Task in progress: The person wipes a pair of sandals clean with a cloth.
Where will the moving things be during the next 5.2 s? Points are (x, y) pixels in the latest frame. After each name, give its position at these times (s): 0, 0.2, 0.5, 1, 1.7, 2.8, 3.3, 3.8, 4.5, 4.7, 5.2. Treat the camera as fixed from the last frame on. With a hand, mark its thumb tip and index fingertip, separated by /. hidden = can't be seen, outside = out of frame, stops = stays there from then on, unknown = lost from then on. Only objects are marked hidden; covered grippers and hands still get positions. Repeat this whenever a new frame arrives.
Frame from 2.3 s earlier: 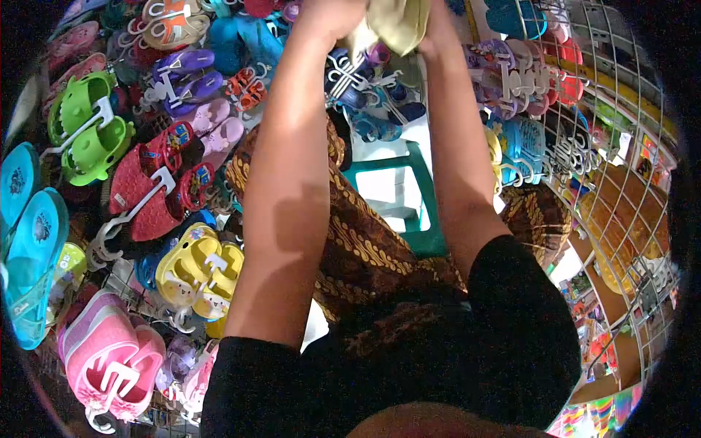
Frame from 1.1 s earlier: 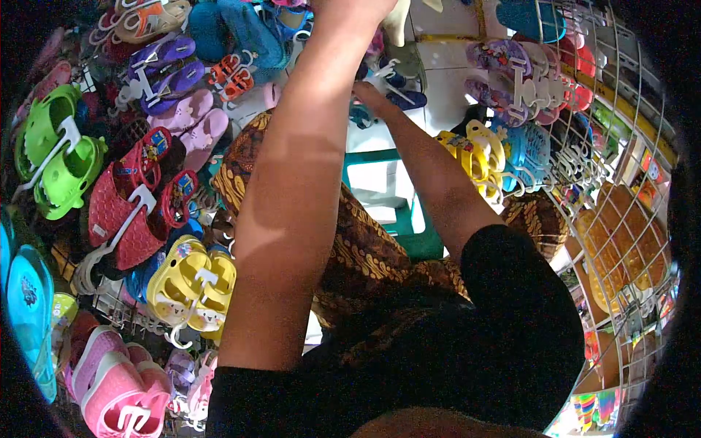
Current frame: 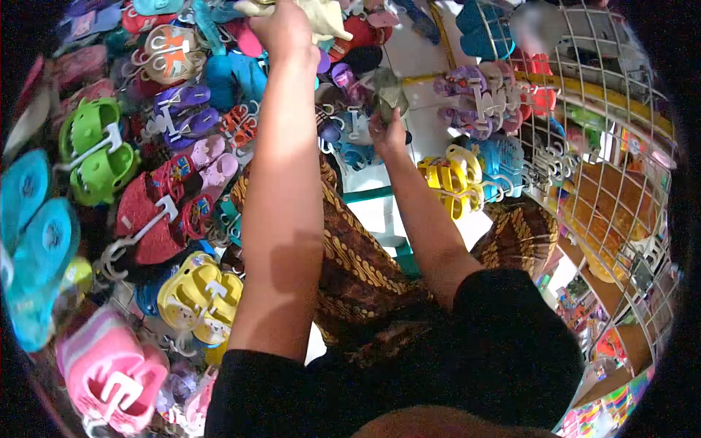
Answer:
pair of pale green sandals: (387, 94) (385, 111) (399, 195) (519, 364) (507, 372) (506, 293) (468, 279) (485, 299) (500, 291) (497, 285) (492, 288)
pale yellow cloth: (315, 18) (327, 14) (318, 13) (428, 272) hidden (386, 209) (398, 234) (407, 260) (411, 252) (420, 245) (405, 258)
left hand: outside outside outside (493, 250)/(488, 212) (433, 277)/(439, 249) (387, 213)/(366, 182) (410, 213)/(407, 193) (439, 243)/(433, 222) (444, 238)/(433, 214) (444, 251)/(439, 221) (440, 238)/(430, 208)
right hand: (396, 107)/(383, 106) (401, 117)/(382, 118) (439, 146)/(416, 143) (546, 243)/(523, 233) (539, 300)/(519, 273) (507, 203)/(488, 189) (471, 187)/(453, 173) (478, 199)/(482, 184) (518, 197)/(493, 191) (510, 180)/(485, 177) (489, 188)/(469, 175)

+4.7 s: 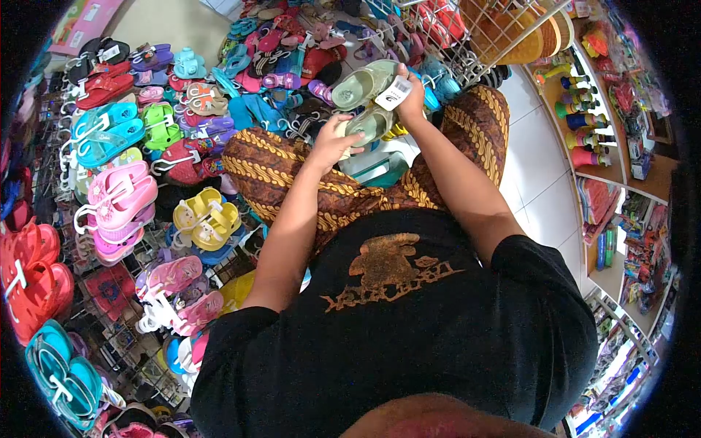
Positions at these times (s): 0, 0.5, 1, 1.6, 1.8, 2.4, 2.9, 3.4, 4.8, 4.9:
pair of pale green sandals: (367, 103) (345, 99) (337, 95) (372, 122) (374, 133) (367, 130) (275, 164) (299, 156) (318, 156) (321, 158)
pale yellow cloth: (343, 138) (326, 145) (318, 140) (334, 161) (338, 154) (355, 133) (343, 129) (343, 151) (348, 167) (369, 148)
left hand: (364, 135)/(356, 119) (336, 114)/(329, 103) (310, 102)/(314, 98) (343, 114)/(348, 111) (354, 119)/(353, 114) (338, 117)/(341, 121) (238, 163)/(245, 175) (271, 151)/(258, 125) (326, 173)/(293, 131) (330, 172)/(293, 131)
right hand: (398, 65)/(392, 81) (371, 74)/(364, 80) (393, 59)/(359, 73) (368, 101)/(346, 109) (365, 108)/(343, 113) (353, 94)/(329, 99) (346, 97)/(340, 93) (340, 183)/(327, 157) (368, 204)/(343, 189) (380, 200)/(353, 180)

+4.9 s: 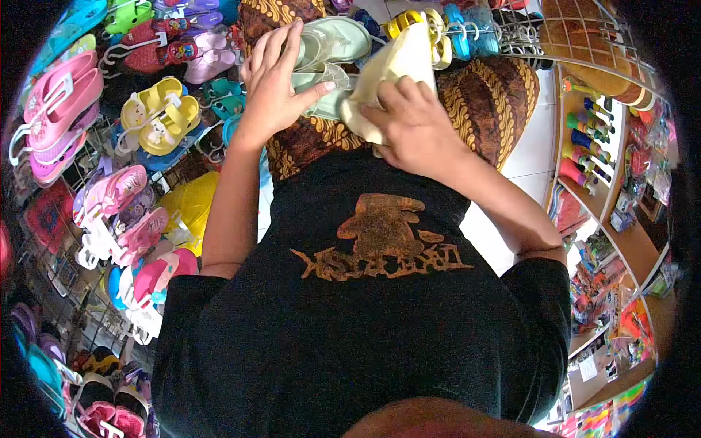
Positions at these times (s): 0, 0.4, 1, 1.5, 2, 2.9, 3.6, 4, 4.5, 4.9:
pair of pale green sandals: (326, 66) (326, 53) (331, 61) (335, 63) (329, 64) (342, 76) (331, 69) (291, 73) (281, 52) (280, 37)
pale yellow cloth: (394, 74) (383, 81) (382, 88) (391, 95) (411, 108) (402, 111) (404, 122) (379, 85) (402, 0) (364, 36)
left hand: (332, 85)/(301, 23) (324, 71)/(299, 16) (331, 75)/(302, 17) (331, 76)/(298, 16) (338, 76)/(291, 17) (330, 89)/(307, 22) (325, 69)/(291, 23) (288, 72)/(247, 37) (307, 72)/(272, 39) (302, 65)/(277, 30)
right hand: (385, 138)/(362, 105) (365, 118)/(333, 95) (393, 115)/(360, 96) (412, 126)/(376, 103) (373, 150)/(357, 126) (413, 117)/(385, 98) (409, 131)/(385, 112) (365, 80)/(344, 63) (367, 28)/outside (354, 61)/(319, 39)

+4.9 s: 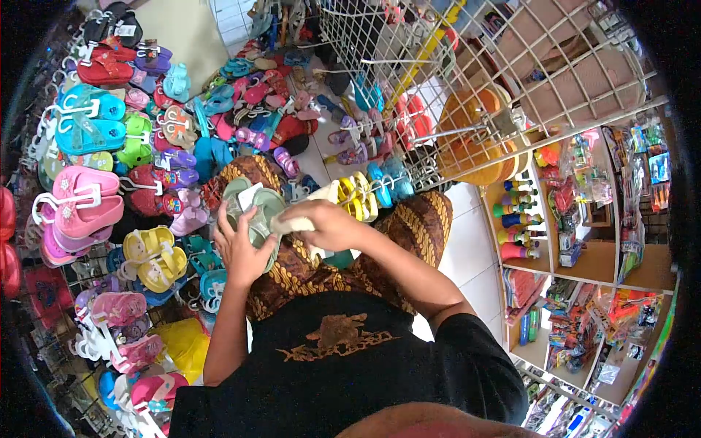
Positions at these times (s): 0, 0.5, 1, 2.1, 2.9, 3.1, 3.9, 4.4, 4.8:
pair of pale green sandals: (255, 215) (251, 208) (249, 203) (255, 208) (257, 205) (254, 205) (255, 215) (246, 205) (234, 206)
pale yellow cloth: (310, 215) (284, 202) (290, 203) (315, 199) (304, 230) (316, 180) (303, 249) (307, 246) (315, 209)
left hand: (271, 236)/(253, 209) (267, 228)/(251, 203) (267, 230)/(251, 207) (273, 231)/(258, 203) (263, 219)/(255, 197) (263, 223)/(256, 199) (242, 233)/(229, 214) (234, 203)/(237, 196) (214, 202)/(242, 176)
right hand: (305, 233)/(282, 219) (293, 213)/(276, 191) (293, 217)/(276, 199) (290, 228)/(275, 209) (299, 228)/(284, 214) (293, 209)/(276, 193) (303, 250)/(291, 246) (309, 247)/(287, 238) (310, 218)/(301, 175)

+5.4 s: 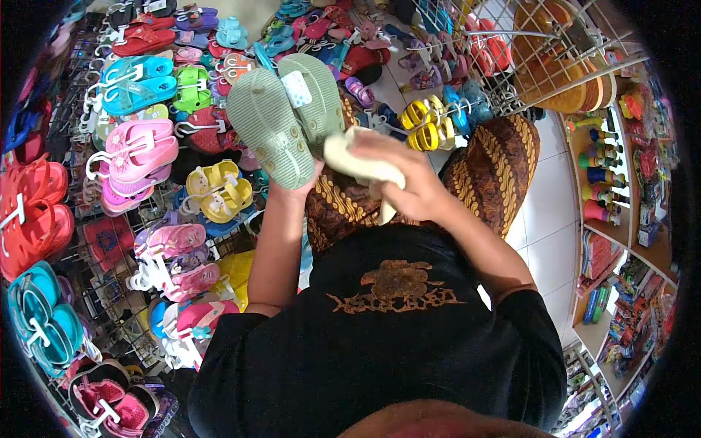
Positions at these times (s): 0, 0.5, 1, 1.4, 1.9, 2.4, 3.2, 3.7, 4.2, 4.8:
pair of pale green sandals: (287, 115) (305, 102) (313, 135) (322, 134) (321, 135) (326, 136) (329, 142) (327, 141) (330, 134) (324, 144)
pale yellow cloth: (364, 166) (333, 133) (371, 196) (362, 185) (359, 184) (383, 130) (369, 141) (394, 154) (365, 186) (374, 179)
left hand: (259, 115)/(288, 85) (302, 123)/(330, 107) (297, 141)/(293, 134) (296, 137)/(284, 134) (325, 112)/(308, 93) (325, 128)/(315, 101) (328, 134)/(327, 113) (323, 129)/(330, 119) (329, 127)/(324, 121) (322, 139)/(313, 123)
right hand: (380, 186)/(353, 150) (349, 188)/(318, 146) (373, 186)/(353, 169) (361, 171)/(348, 141) (357, 172)/(342, 149) (385, 135)/(374, 106) (384, 152)/(360, 145) (398, 135)/(390, 134) (361, 168)/(349, 142) (367, 168)/(355, 162)

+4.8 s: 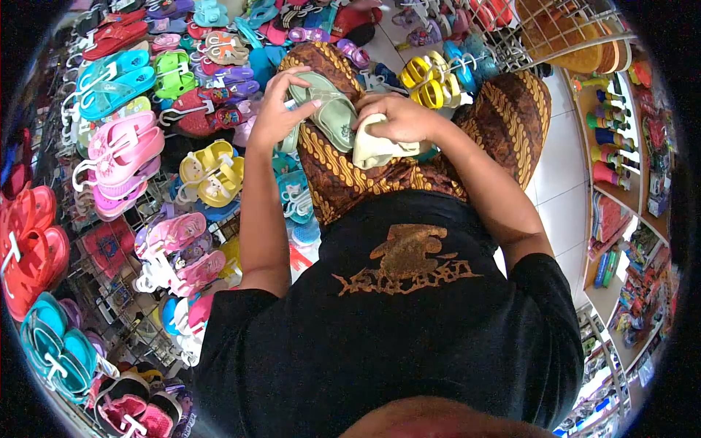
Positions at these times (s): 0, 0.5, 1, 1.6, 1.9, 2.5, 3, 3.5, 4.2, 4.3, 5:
pair of pale green sandals: (320, 111) (321, 103) (319, 98) (321, 95) (326, 101) (340, 109) (341, 109) (336, 99) (346, 109) (345, 110) (340, 111)
pale yellow cloth: (379, 143) (390, 104) (345, 115) (351, 105) (345, 110) (407, 148) (402, 132) (360, 113) (420, 130) (418, 114) (412, 117)
left hand: (317, 105)/(305, 90) (323, 97)/(315, 80) (323, 99)/(313, 83) (324, 94)/(316, 83) (327, 96)/(318, 84) (332, 100)/(324, 86) (339, 97)/(335, 80) (336, 85)/(335, 79) (337, 92)/(333, 88) (339, 94)/(333, 90) (335, 99)/(332, 80)
right hand: (370, 132)/(356, 127) (363, 132)/(349, 104) (350, 140)/(330, 109) (349, 117)/(337, 100) (357, 119)/(348, 105) (398, 150)/(383, 141) (400, 123)/(391, 116) (369, 123)/(354, 96) (409, 124)/(404, 116) (408, 97)/(399, 83) (397, 98)/(388, 85)

